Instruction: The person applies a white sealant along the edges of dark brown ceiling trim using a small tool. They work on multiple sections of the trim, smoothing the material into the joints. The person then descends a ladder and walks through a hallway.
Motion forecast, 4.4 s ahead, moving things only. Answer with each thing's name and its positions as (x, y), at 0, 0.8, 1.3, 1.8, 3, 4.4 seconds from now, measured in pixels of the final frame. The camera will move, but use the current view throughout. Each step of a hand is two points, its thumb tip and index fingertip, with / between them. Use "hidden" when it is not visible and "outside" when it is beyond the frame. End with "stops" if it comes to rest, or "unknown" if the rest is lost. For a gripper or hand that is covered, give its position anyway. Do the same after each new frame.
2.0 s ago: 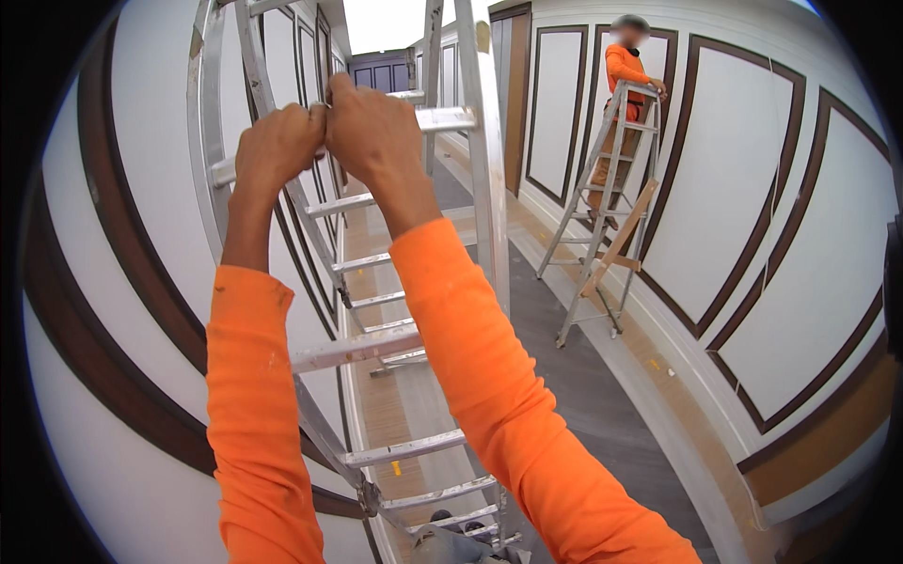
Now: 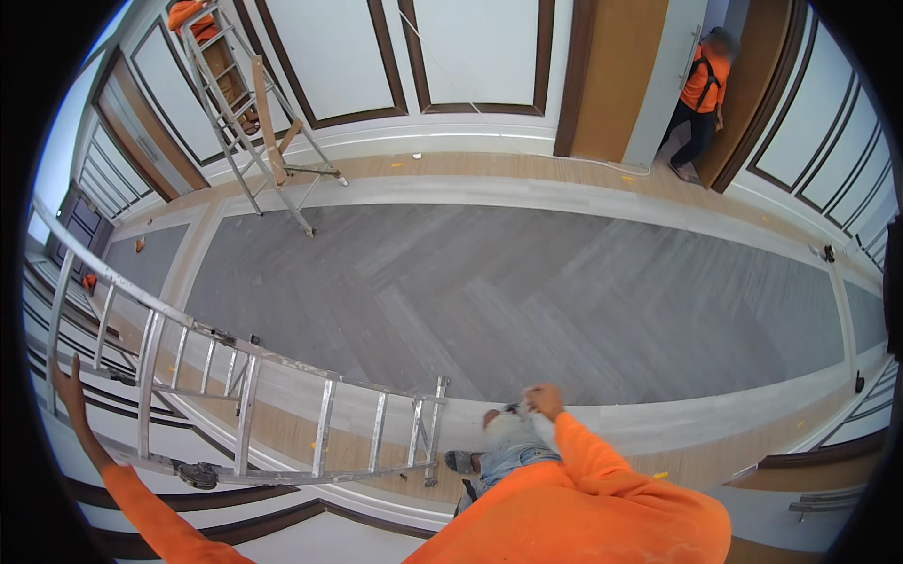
right hand: (534, 393)/(535, 395) (663, 342)/(667, 353) (693, 424)/(694, 433) (732, 361)/(727, 353) (854, 231)/(846, 216) (882, 227)/(877, 224)

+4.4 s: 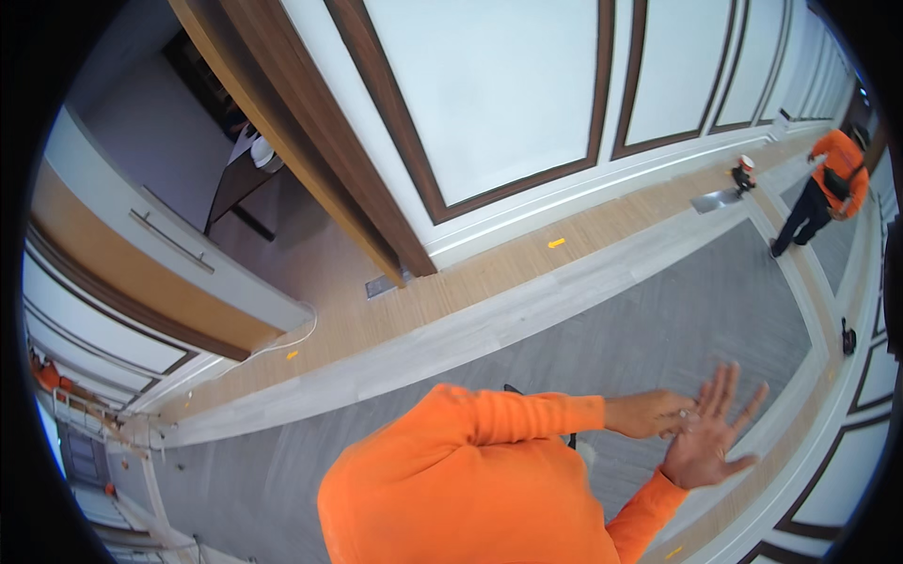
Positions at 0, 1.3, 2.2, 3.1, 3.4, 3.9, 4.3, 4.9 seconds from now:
small white piece of sealant: hidden (820, 231) (854, 213) (862, 195) (860, 182) (854, 168) (854, 162) (839, 136)
left hand: (690, 425)/(684, 428) (825, 228)/(816, 242) (857, 214)/(853, 216) (863, 196)/(863, 195) (861, 184)/(860, 182) (854, 169)/(854, 167) (854, 162)/(854, 161) (838, 140)/(838, 141)
right hand: (758, 467)/(758, 390) (845, 211)/(828, 200) (874, 224)/(866, 206) (875, 209)/(872, 197) (870, 193)/(867, 182) (862, 173)/(859, 163) (863, 169)/(860, 161) (843, 134)/(840, 132)

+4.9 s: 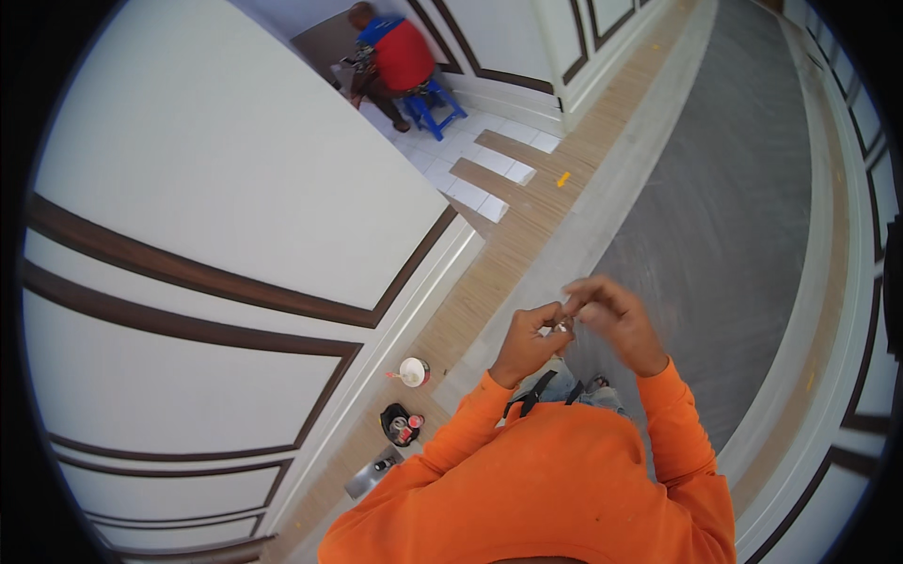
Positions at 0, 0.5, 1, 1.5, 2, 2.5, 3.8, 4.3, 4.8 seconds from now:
small white piece of sealant: (562, 327) (536, 152) (516, 74) (448, 54) (405, 67) hidden hidden hidden hidden
left hand: (567, 335)/(568, 337) (536, 178)/(524, 185) (517, 75)/(507, 82) (449, 61)/(444, 64) (404, 69)/(400, 74) (358, 102)/(356, 103) (328, 137)/(329, 140) (316, 123)/(318, 126) (312, 118)/(313, 119)
right hand: (591, 311)/(572, 291) (523, 165)/(533, 172) (510, 62)/(514, 70) (447, 46)/(445, 47) (405, 65)/(407, 63) (360, 78)/(364, 79) (315, 95)/(315, 94) (286, 90)/(286, 89) (346, 80)/(347, 80)

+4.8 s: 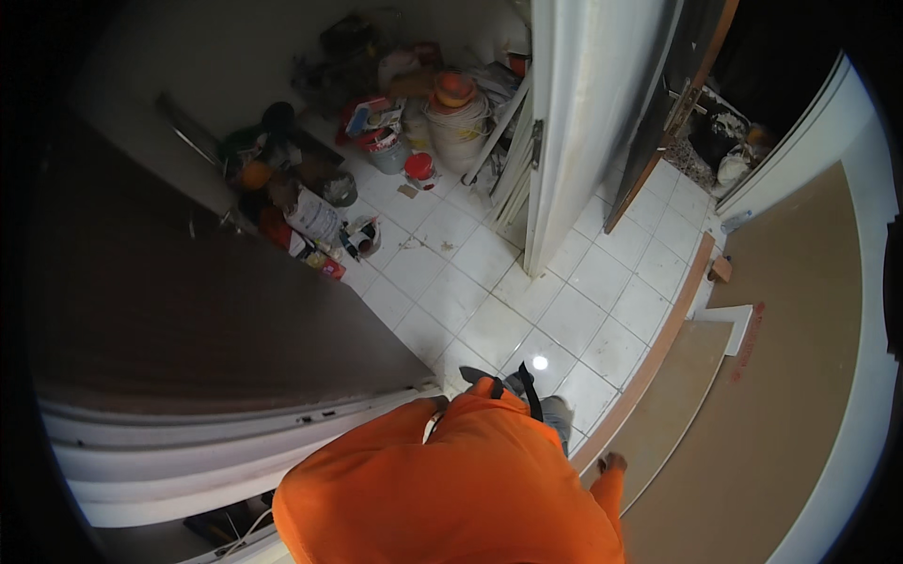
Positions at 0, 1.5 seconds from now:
left hand: (455, 413)/(450, 418) (683, 181)/(676, 184)
right hand: (614, 451)/(611, 455) (728, 242)/(726, 245)

